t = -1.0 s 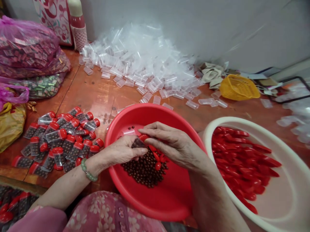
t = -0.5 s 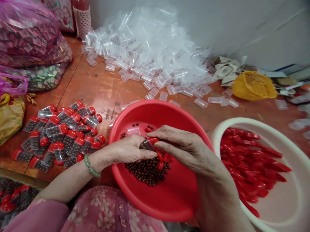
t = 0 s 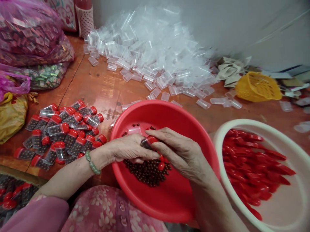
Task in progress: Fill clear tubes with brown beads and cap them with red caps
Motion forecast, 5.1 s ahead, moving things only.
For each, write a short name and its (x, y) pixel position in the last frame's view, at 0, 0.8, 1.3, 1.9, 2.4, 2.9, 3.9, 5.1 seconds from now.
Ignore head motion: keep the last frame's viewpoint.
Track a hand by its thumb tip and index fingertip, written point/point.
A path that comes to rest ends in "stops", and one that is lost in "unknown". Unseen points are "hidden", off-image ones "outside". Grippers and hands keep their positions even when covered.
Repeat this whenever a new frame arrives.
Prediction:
bead-filled clear tube with red cap: (148, 142) (146, 153) (142, 155) hidden hidden hidden hidden hidden
clear plastic tube: (134, 131) (134, 131) (134, 131) (134, 131) (134, 131) (141, 128) (132, 142) (137, 172)
left hand: (162, 159)/(148, 157) (158, 136)/(161, 153) (142, 140)/(146, 148) (113, 122)/(119, 125) (102, 116)/(101, 107) (102, 134)/(106, 126) (110, 137)/(114, 131) (126, 145)/(133, 145)
right hand: (152, 147)/(144, 134) (140, 157)/(146, 133) (134, 162)/(140, 147) (152, 146)/(150, 131) (143, 133)/(140, 128) (141, 129)/(143, 129) (131, 149)/(126, 139) (133, 169)/(138, 170)

